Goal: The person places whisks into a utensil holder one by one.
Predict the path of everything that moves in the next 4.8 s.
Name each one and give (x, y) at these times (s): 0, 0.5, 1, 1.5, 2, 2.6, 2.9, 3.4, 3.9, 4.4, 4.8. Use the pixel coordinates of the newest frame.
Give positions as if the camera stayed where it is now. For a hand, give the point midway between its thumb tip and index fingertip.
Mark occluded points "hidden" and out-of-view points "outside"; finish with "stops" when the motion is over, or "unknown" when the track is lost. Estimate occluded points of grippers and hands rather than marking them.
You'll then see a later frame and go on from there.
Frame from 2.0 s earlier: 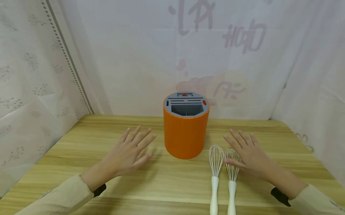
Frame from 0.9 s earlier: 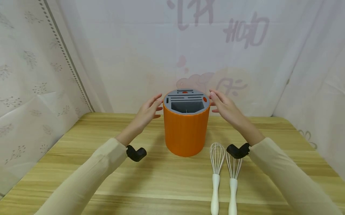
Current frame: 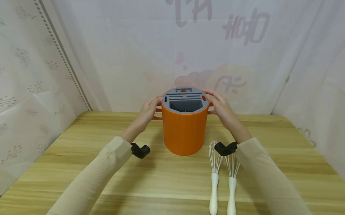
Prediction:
orange utensil holder with gray top: (185, 121) (184, 121) (184, 122) (183, 126) (182, 129) (182, 131) (182, 133) (181, 137) (181, 141) (180, 145) (180, 149)
left hand: (159, 96) (159, 97) (158, 98) (157, 101) (156, 104) (155, 106) (155, 108) (153, 112) (152, 115) (151, 119) (150, 123)
right hand: (200, 92) (200, 93) (200, 94) (200, 97) (199, 100) (200, 103) (201, 105) (200, 108) (201, 112) (202, 116) (202, 120)

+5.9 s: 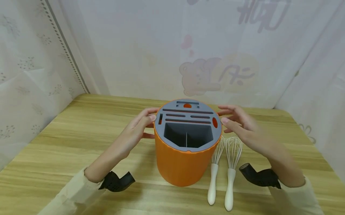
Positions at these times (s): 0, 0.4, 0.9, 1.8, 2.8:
white whisk: (231, 170) (231, 170) (231, 170) (231, 169) (235, 165)
right hand: (216, 114) (225, 120) (224, 135) (224, 144) (230, 136)

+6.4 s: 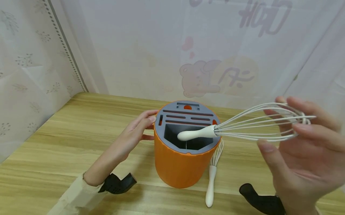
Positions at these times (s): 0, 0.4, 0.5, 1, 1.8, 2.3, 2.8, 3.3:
white whisk: hidden (202, 135) (196, 137) (183, 141) (178, 144) stops

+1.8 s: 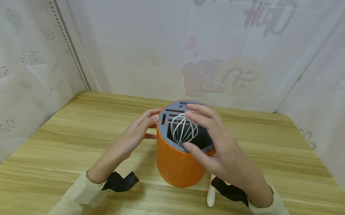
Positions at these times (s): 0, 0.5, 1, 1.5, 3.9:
white whisk: (212, 178) (212, 178) (212, 178) (212, 178) (217, 163)
right hand: (181, 132) (182, 132) (193, 128) (229, 106) (209, 132)

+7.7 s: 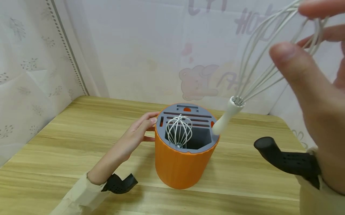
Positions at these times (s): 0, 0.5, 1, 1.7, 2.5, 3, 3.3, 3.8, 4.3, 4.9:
white whisk: hidden hidden (207, 125) (199, 142) (195, 146) (196, 147) (196, 147) (196, 147) (196, 147) (198, 141)

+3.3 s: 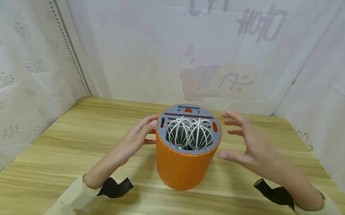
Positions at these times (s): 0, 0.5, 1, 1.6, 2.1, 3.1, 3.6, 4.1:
orange utensil holder with gray top: (187, 147) (187, 147) (186, 146) (189, 142) (192, 136) (194, 125) (195, 120) (196, 117)
white whisk: (180, 146) (180, 146) (180, 146) (183, 139) (187, 132) (191, 116) (192, 110) (193, 107)
white whisk: (197, 148) (197, 148) (197, 148) (199, 142) (201, 134) (205, 118) (205, 112) (206, 109)
left hand: (156, 120) (157, 140) (158, 143) (163, 139) (166, 132) (172, 120) (173, 116) (175, 112)
right hand: (218, 135) (211, 147) (205, 150) (206, 143) (207, 136) (208, 123) (207, 118) (207, 114)

